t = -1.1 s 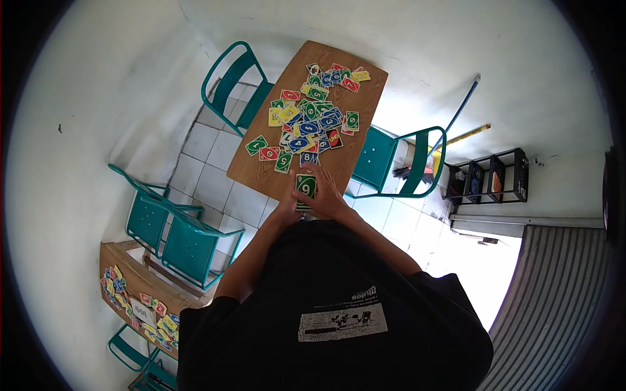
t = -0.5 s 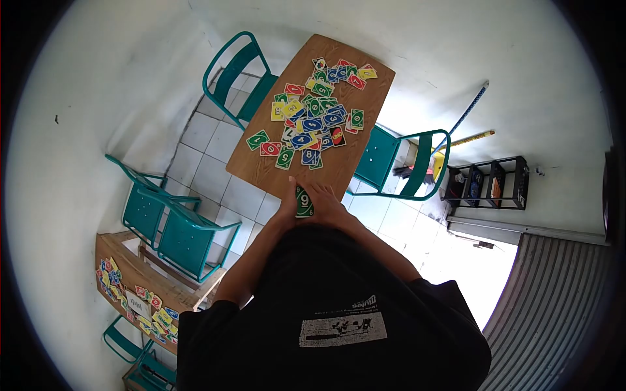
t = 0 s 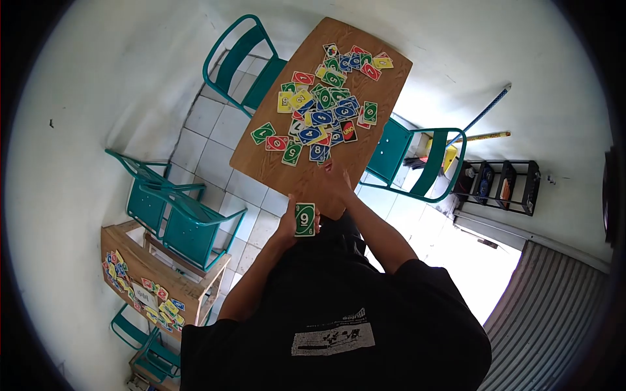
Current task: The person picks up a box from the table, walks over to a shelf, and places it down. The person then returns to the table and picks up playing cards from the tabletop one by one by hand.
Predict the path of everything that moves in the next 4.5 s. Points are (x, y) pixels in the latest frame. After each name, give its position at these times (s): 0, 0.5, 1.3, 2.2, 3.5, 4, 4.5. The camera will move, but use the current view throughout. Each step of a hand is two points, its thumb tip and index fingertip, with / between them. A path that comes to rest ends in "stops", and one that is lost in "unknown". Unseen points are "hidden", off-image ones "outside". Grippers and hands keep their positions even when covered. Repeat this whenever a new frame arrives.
stack of UNO cards with green 9: (305, 220) (295, 222) (299, 209) (306, 213) (311, 207) (305, 207) (312, 202)
blue 8 UNO card: (317, 152) (317, 150) (340, 190) (333, 208) (347, 208) (324, 205) (313, 210)
left hand: (290, 193)/(317, 212) (279, 199)/(306, 217) (280, 185)/(310, 200) (286, 189)/(317, 204) (292, 181)/(322, 196) (289, 181)/(324, 189) (298, 179)/(327, 193)
right hand: (319, 166)/(326, 164) (313, 157)/(331, 144) (338, 183)/(341, 188) (335, 195)/(330, 198) (348, 192)/(342, 191) (335, 194)/(333, 190) (307, 219)/(324, 189)

